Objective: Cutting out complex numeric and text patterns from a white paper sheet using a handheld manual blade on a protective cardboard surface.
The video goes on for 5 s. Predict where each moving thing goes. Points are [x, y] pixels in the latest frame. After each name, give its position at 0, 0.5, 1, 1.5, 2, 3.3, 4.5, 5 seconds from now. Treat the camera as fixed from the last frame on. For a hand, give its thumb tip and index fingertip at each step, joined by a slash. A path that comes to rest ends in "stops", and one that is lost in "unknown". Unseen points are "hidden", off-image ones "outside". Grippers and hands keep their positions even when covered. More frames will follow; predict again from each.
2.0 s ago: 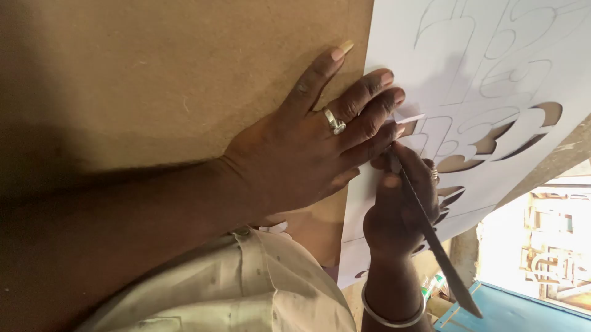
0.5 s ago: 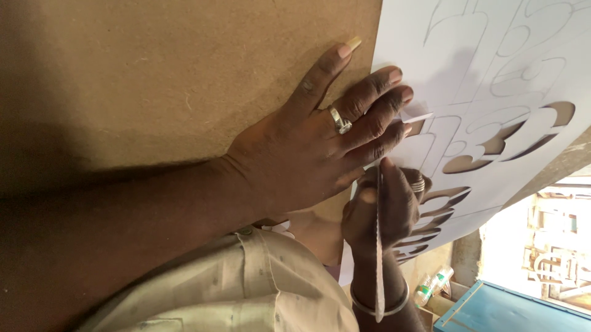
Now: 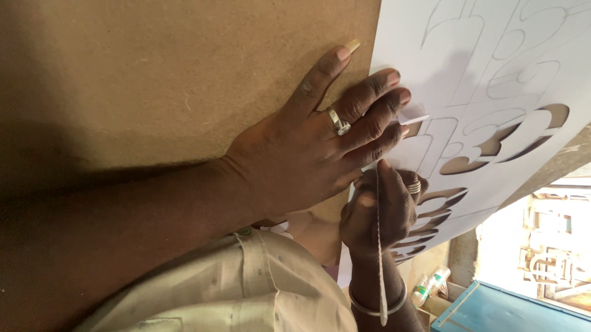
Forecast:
flat metal cutting blade: [380, 245] [372, 243] [372, 242] [369, 239] [361, 235] [358, 234] stops
left hand: [348, 179]/[399, 127] [350, 175]/[398, 127] [350, 170]/[399, 124] [352, 170]/[397, 123] [354, 167]/[397, 121] [350, 170]/[394, 123] [357, 172]/[386, 121] [354, 172]/[389, 121]
right hand: [364, 194]/[384, 161] [357, 191]/[379, 162] [359, 188]/[380, 160] [355, 186]/[382, 159] [351, 177]/[380, 158] [349, 176]/[375, 159] [348, 170]/[374, 155] [347, 169]/[372, 155]

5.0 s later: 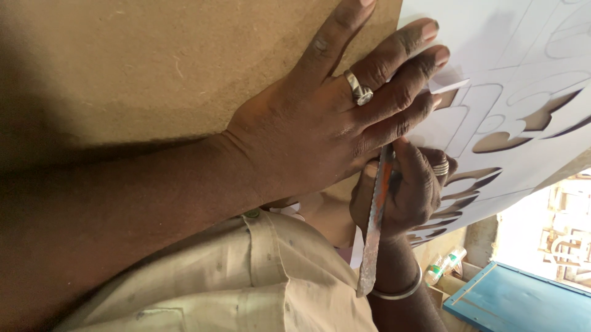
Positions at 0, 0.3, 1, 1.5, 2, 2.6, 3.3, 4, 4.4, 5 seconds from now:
left hand: [377, 155]/[425, 98] [377, 156]/[429, 97] [371, 153]/[424, 98] [380, 154]/[420, 100] [377, 155]/[416, 98] [372, 150]/[411, 94] [364, 150]/[411, 102] [367, 152]/[409, 103] [372, 153]/[408, 102] [364, 151]/[409, 102]
right hand: [370, 151]/[399, 137] [371, 153]/[404, 138] [368, 154]/[399, 138] [368, 155]/[396, 139] [367, 154]/[398, 141] [368, 152]/[398, 138] [364, 165]/[397, 138] [363, 166]/[392, 141] [361, 168]/[391, 143] [361, 168]/[389, 145]

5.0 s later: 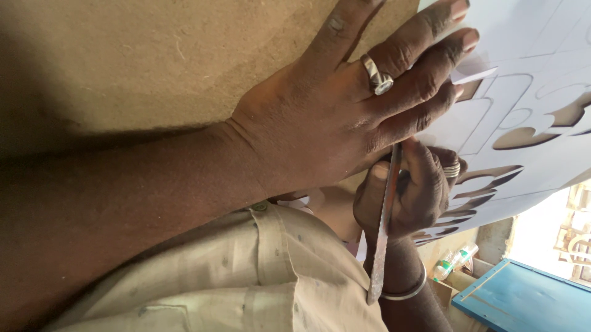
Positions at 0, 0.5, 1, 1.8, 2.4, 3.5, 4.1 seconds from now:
left hand: [380, 142]/[435, 91] [377, 144]/[435, 92] [377, 144]/[427, 95] [379, 139]/[426, 83] [381, 147]/[429, 90] [384, 135]/[432, 84] [387, 132]/[437, 85]

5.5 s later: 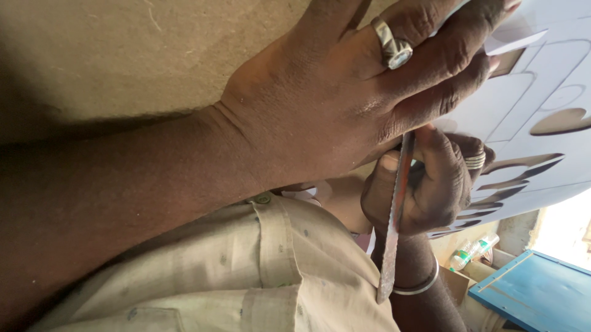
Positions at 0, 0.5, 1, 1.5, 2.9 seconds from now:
flat metal cutting blade: [394, 218] [391, 217] [390, 216] [389, 219] [431, 253]
left hand: [423, 116]/[475, 70] [419, 104]/[444, 69] [403, 125]/[459, 60] [391, 119]/[445, 66] [409, 122]/[464, 60]
right hand: [384, 151]/[423, 125] [387, 135]/[418, 122] [376, 145]/[415, 117] [378, 137]/[414, 124] [417, 175]/[436, 150]

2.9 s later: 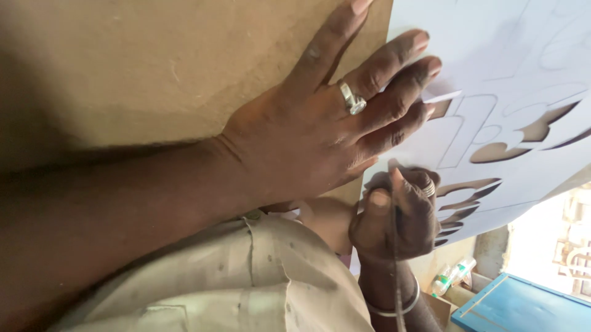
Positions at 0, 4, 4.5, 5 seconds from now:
flat metal cutting blade: [397, 254] outside hidden hidden
white paper stencil sheet: [501, 109] outside outside hidden
left hand: [371, 150]/[403, 105] [386, 106]/[455, 45] [384, 106]/[449, 46] [409, 94]/[470, 10]
right hand: [380, 190]/[394, 172] [543, 190]/[543, 177] unknown

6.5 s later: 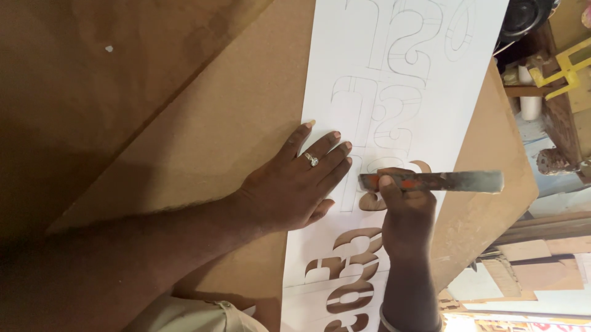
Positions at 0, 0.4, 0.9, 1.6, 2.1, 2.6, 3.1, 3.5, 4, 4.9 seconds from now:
flat metal cutting blade: [431, 182] [431, 183] [431, 184] [420, 212] [416, 223] [428, 225] [421, 223] stops
small white paper cutout strip: hidden hidden [349, 189] [335, 202] [334, 214] [334, 225] [333, 222] [332, 220] [353, 207] [345, 197]
left hand: [329, 203]/[344, 158] [330, 204]/[345, 157] [329, 206]/[344, 155] [331, 195]/[337, 176] [323, 200]/[324, 203] [334, 206]/[323, 207] [335, 205]/[334, 207] [330, 218]/[330, 210] [339, 205]/[342, 200] [324, 180]/[314, 171]
right hand: [384, 180]/[379, 176] [382, 178]/[377, 176] [384, 183]/[378, 178] [371, 198]/[368, 190] [375, 207]/[374, 196] [403, 208]/[393, 197] [395, 204]/[387, 195] [395, 202]/[386, 193] [398, 204]/[391, 192] [390, 204]/[386, 192]

